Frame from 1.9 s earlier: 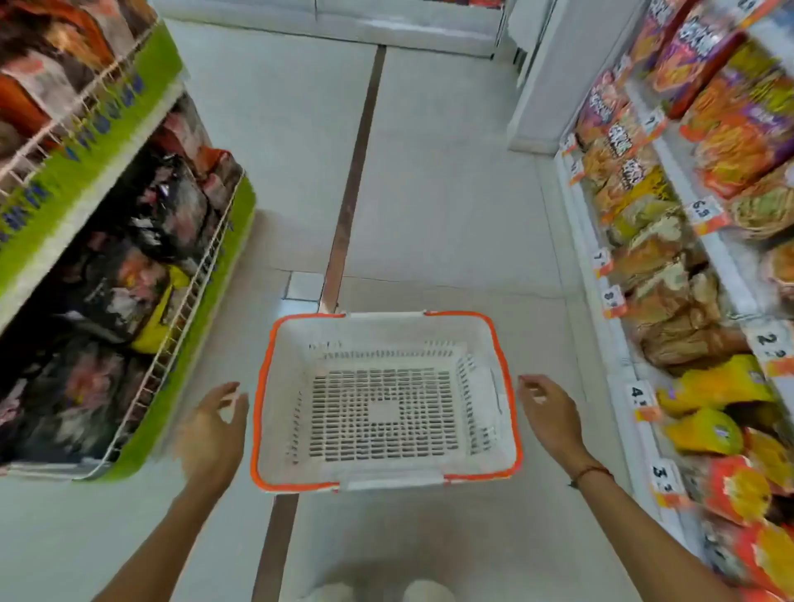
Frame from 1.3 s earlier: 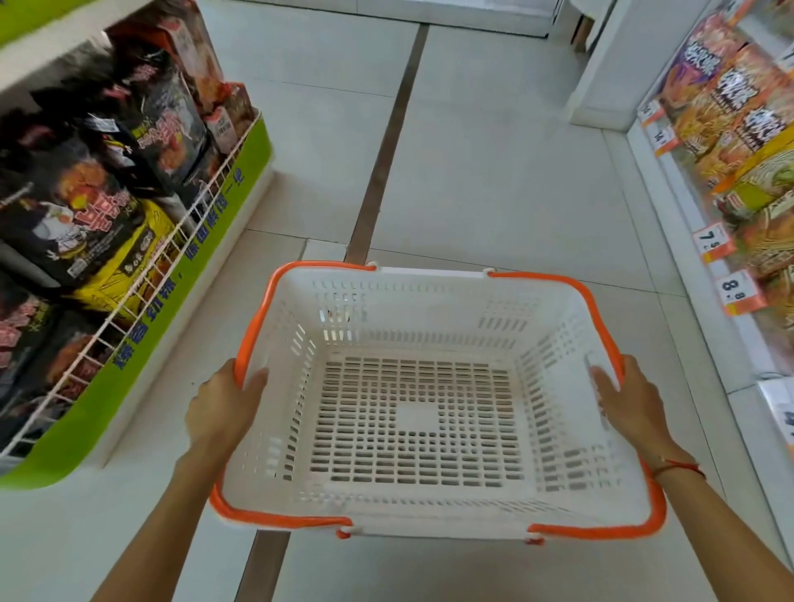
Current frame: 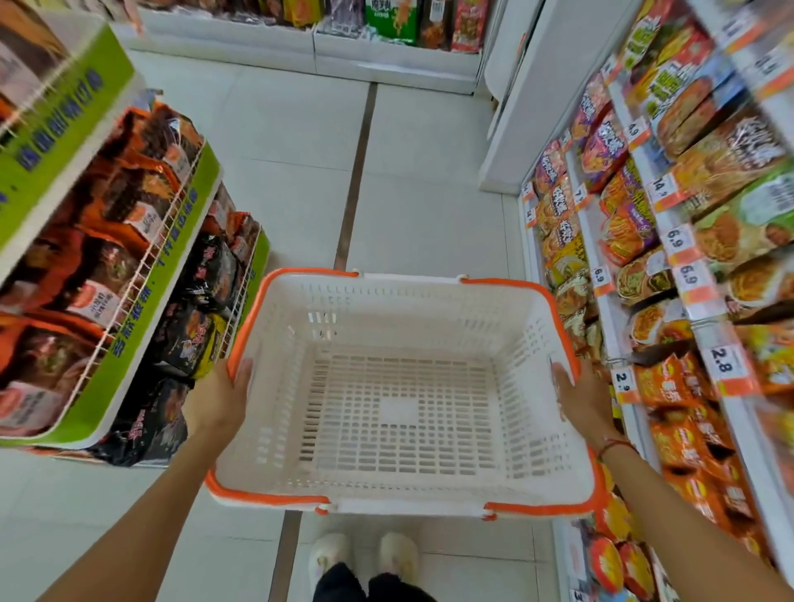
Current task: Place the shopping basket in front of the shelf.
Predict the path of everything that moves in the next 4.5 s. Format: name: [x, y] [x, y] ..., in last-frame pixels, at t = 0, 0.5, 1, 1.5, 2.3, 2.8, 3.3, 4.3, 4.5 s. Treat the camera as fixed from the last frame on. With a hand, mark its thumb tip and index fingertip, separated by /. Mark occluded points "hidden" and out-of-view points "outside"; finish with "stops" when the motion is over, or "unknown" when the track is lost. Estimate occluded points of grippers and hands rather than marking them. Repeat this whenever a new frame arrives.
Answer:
white basket with orange handles: [403, 392] [389, 277] [387, 158] [356, 53] outside outside outside [3, 44] [26, 77]
left hand: [247, 358]/[231, 381] [256, 257]/[243, 282] [278, 142]/[270, 165] [266, 42]/[263, 69] outside/[187, 14] outside/[119, 7] outside/[52, 8] [62, 43]/[84, 49] [85, 73]/[101, 74]
right hand: [551, 357]/[563, 364] [517, 248]/[526, 258] [491, 133]/[496, 141] [437, 29]/[443, 40] outside outside outside outside outside

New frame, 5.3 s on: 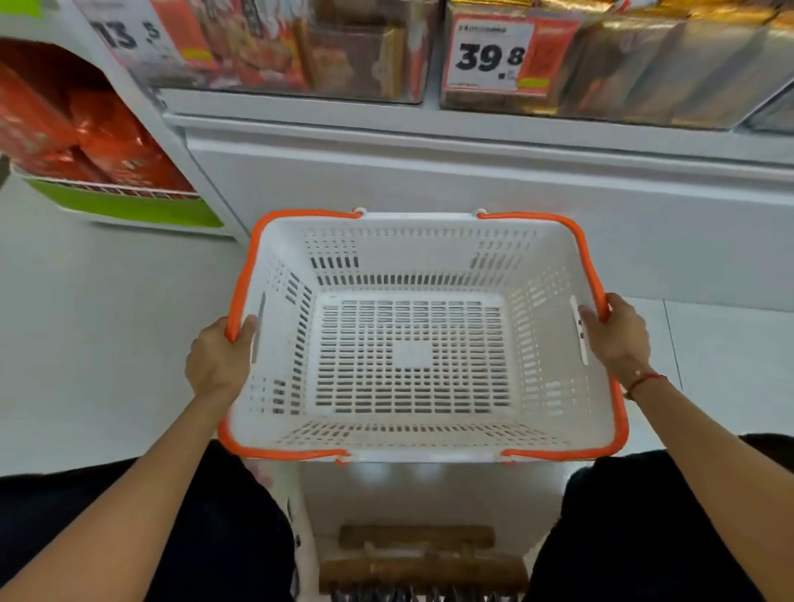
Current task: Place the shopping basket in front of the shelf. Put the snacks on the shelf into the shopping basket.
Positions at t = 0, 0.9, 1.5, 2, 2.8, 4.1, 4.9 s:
white basket with orange handles: [419, 338] [371, 327] [361, 319] [390, 271] [785, 313] [592, 349] [591, 293]
left hand: [248, 317]/[242, 347] [194, 289]/[178, 304] [159, 277]/[143, 300] [32, 261]/[41, 290] [626, 228]/[565, 234] [498, 304]/[482, 282] [316, 47]/[317, 7]
right hand: [583, 306]/[590, 317] [521, 306]/[529, 306] [522, 290]/[533, 292] [681, 264]/[693, 252] outside outside [580, 20]/outside

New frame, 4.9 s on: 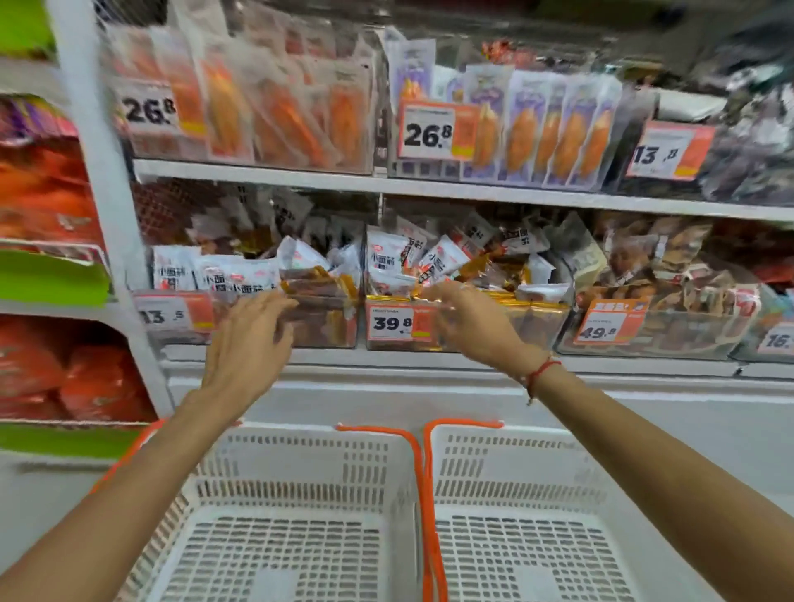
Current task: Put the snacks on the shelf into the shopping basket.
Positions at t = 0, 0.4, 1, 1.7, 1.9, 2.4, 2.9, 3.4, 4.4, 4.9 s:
white snack packets: [254, 279] [259, 295] [238, 266] [232, 477] [240, 492] [240, 492] [240, 492] [240, 492] hidden hidden
brown and gold snack packets: [316, 295] [305, 285] [301, 258] [296, 485] [261, 524] [261, 524] hidden hidden hidden hidden
white snack packets: hidden hidden hidden [224, 292] [224, 292] [224, 292] [226, 293] [173, 283] hidden hidden
white and orange snack packets: hidden hidden hidden [301, 272] [301, 272] [301, 272] [294, 275] [287, 264] hidden hidden
left hand: [290, 324]/[292, 305] [256, 287]/[248, 260] [230, 256]/[232, 244] [227, 453]/[240, 434] [237, 400]/[245, 395] [239, 285]/[235, 239] [241, 280]/[243, 264] [193, 284]/[181, 257] [199, 267]/[200, 228] [215, 281]/[198, 258]
right hand: [432, 311]/[423, 298] [306, 278]/[312, 263] [318, 272]/[318, 238] [290, 475]/[292, 456] [295, 433]/[280, 423] [308, 270]/[283, 232] [304, 277]/[283, 262] [311, 289]/[301, 260] [251, 288]/[285, 243] [241, 301]/[240, 275]

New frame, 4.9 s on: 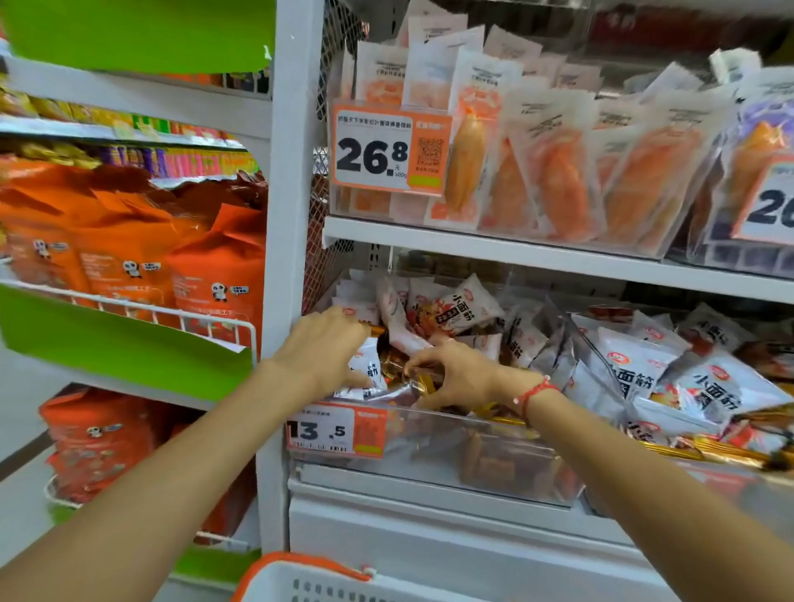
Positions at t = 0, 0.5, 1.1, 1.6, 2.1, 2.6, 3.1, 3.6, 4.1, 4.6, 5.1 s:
white snack packets: [362, 366] [424, 385] outside hidden hidden hidden hidden hidden hidden hidden hidden
handful of gold and white snack packets: [416, 366] [560, 381] outside hidden hidden hidden hidden hidden hidden hidden hidden
handful of gold and brown snack packets: hidden hidden [353, 350] [353, 350] [346, 361] [401, 356] outside hidden hidden hidden hidden
white and red snack packet: hidden hidden hidden hidden hidden hidden [354, 307] [354, 307] [358, 312] [395, 330] [371, 597]
white and red snack packets: hidden hidden hidden hidden hidden hidden [479, 364] [479, 364] [469, 356] [514, 351] outside
left hand: [377, 375]/[357, 341] [444, 373]/[408, 360] [427, 559]/[407, 479] [297, 376]/[263, 321] [286, 366]/[267, 317] [307, 374]/[310, 332] [354, 446]/[356, 395] [416, 349]/[422, 301] [385, 336]/[397, 327] [418, 330]/[420, 301] [415, 591]/[400, 569]
right hand: [410, 409]/[399, 365] [544, 432]/[526, 379] outside/[446, 586] [344, 351]/[346, 295] [339, 388]/[335, 331] [389, 376]/[400, 325] outside/[439, 578] [493, 356]/[493, 311] [483, 364]/[486, 355] [553, 383]/[537, 364] outside

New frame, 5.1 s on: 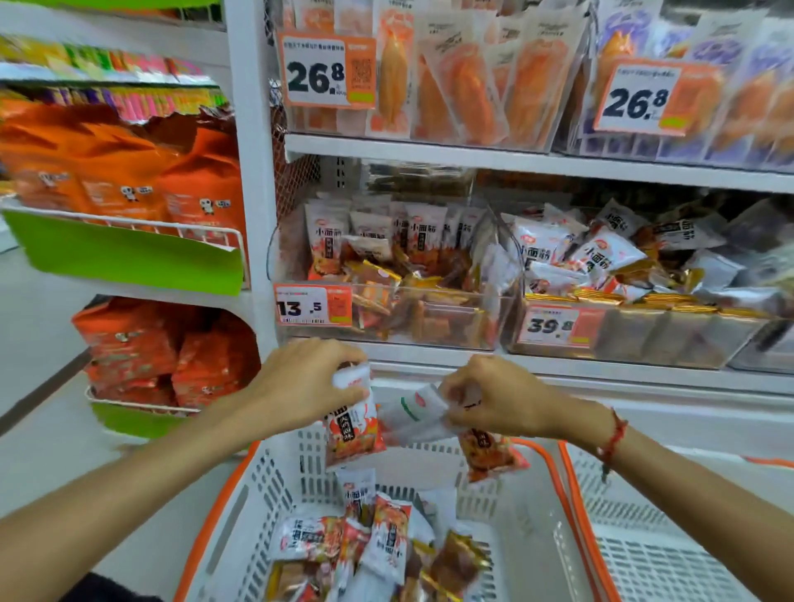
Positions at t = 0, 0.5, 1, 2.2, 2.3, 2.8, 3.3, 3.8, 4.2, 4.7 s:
white snack packets: [397, 236] [397, 236] [373, 245] hidden hidden hidden hidden hidden hidden hidden
brown and gold snack packet: hidden hidden hidden [383, 270] [383, 270] [387, 267] [333, 234] [347, 287] [368, 405] hidden
brown and gold snack packets: hidden hidden hidden hidden hidden [445, 287] [415, 279] [463, 258] [467, 435] hidden
left hand: [372, 385]/[362, 376] [301, 260]/[286, 217] [297, 274]/[283, 248] [344, 260]/[344, 251] [363, 252]/[366, 242] [389, 267]/[404, 258] [350, 237]/[342, 226] [354, 290]/[351, 273] [374, 396]/[375, 384] [313, 315]/[310, 280]
right hand: [447, 410]/[460, 409] [382, 263]/[372, 234] [376, 267]/[377, 241] [471, 256]/[463, 246] [476, 253]/[478, 239] [451, 285]/[434, 274] [418, 287]/[405, 267] [478, 250]/[475, 237] [452, 413]/[429, 397] [397, 271]/[384, 266]

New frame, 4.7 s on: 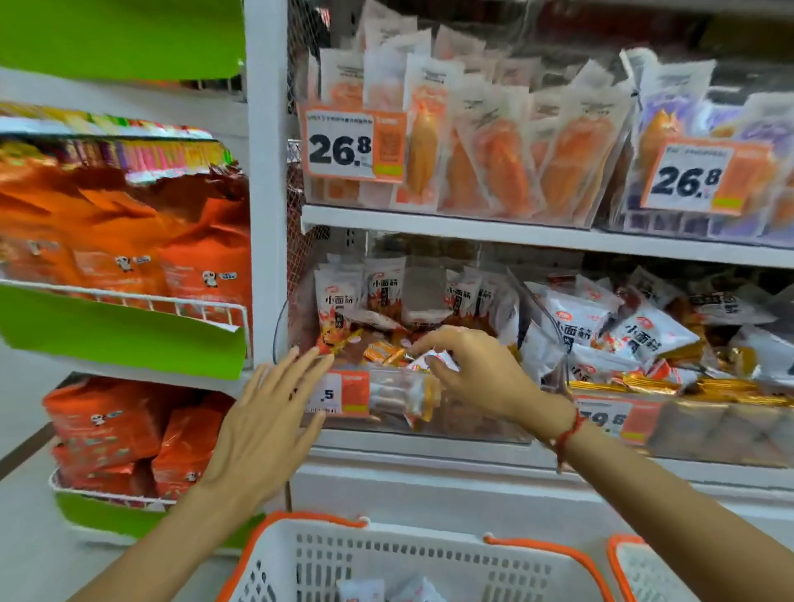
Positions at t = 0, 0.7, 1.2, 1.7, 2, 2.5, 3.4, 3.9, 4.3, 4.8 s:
brown and gold snack packets: [387, 356] [382, 357] [455, 397] outside outside outside outside outside hidden hidden
bunch of white snack packets: [337, 298] [337, 298] [337, 298] [337, 298] [337, 298] [362, 284] [397, 417] [342, 581] outside hidden
bunch of white and red snack packets: [464, 295] [464, 295] [464, 295] [464, 295] [464, 295] [449, 303] [485, 418] [488, 573] outside hidden
left hand: [325, 408]/[322, 362] [326, 431]/[331, 361] [315, 443]/[323, 366] [329, 385]/[329, 361] [349, 307]/[361, 284] [350, 296]/[345, 277] [402, 401]/[406, 355] [361, 566]/[354, 517] [346, 441]/[348, 379] [312, 430]/[318, 361]
right hand: [423, 356]/[407, 348] [375, 383]/[369, 360] [455, 399]/[448, 375] [454, 422]/[437, 417] [431, 331]/[426, 297] [433, 325]/[427, 303] [506, 443]/[486, 409] [503, 523]/[470, 520] [443, 487]/[418, 461] [334, 350]/[348, 309]

